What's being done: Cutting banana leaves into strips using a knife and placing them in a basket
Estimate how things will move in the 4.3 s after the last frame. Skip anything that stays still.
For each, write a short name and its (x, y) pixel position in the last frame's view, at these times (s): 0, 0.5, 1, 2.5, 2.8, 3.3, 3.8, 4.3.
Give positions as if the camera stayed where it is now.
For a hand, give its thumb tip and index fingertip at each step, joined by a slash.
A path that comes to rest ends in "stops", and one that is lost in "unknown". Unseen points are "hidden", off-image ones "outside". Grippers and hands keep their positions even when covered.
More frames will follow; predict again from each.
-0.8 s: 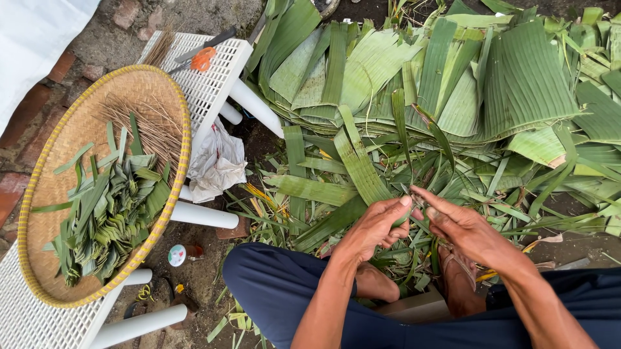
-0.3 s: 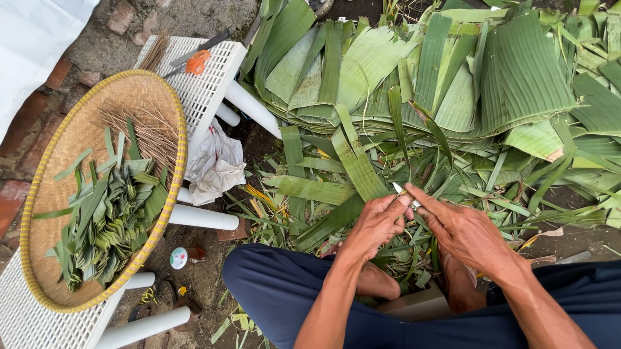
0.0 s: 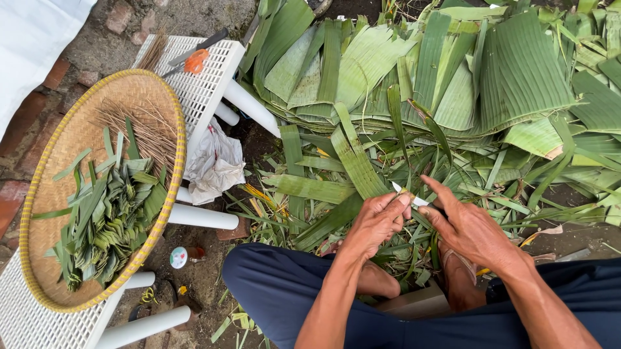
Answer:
small knife with dark handle: (413, 198) (530, 161) hidden (522, 169) (512, 189) (467, 201) (311, 139) (232, 104)
small folded banana leaf piece: (401, 207) (383, 199) hidden hidden hidden hidden hidden hidden
left hand: (409, 199)/(407, 217) (391, 202)/(389, 190) (357, 204)/(349, 194) (272, 176)/(254, 163) (350, 190)/(340, 188) (395, 211)/(393, 216) (400, 196)/(400, 196) (412, 186)/(411, 186)
right hand: (428, 213)/(428, 174) (536, 174)/(552, 142) (451, 245)/(454, 243) (535, 188)/(540, 195) (526, 205)/(528, 215) (474, 218)/(480, 216) (327, 153)/(326, 147) (239, 100)/(241, 94)

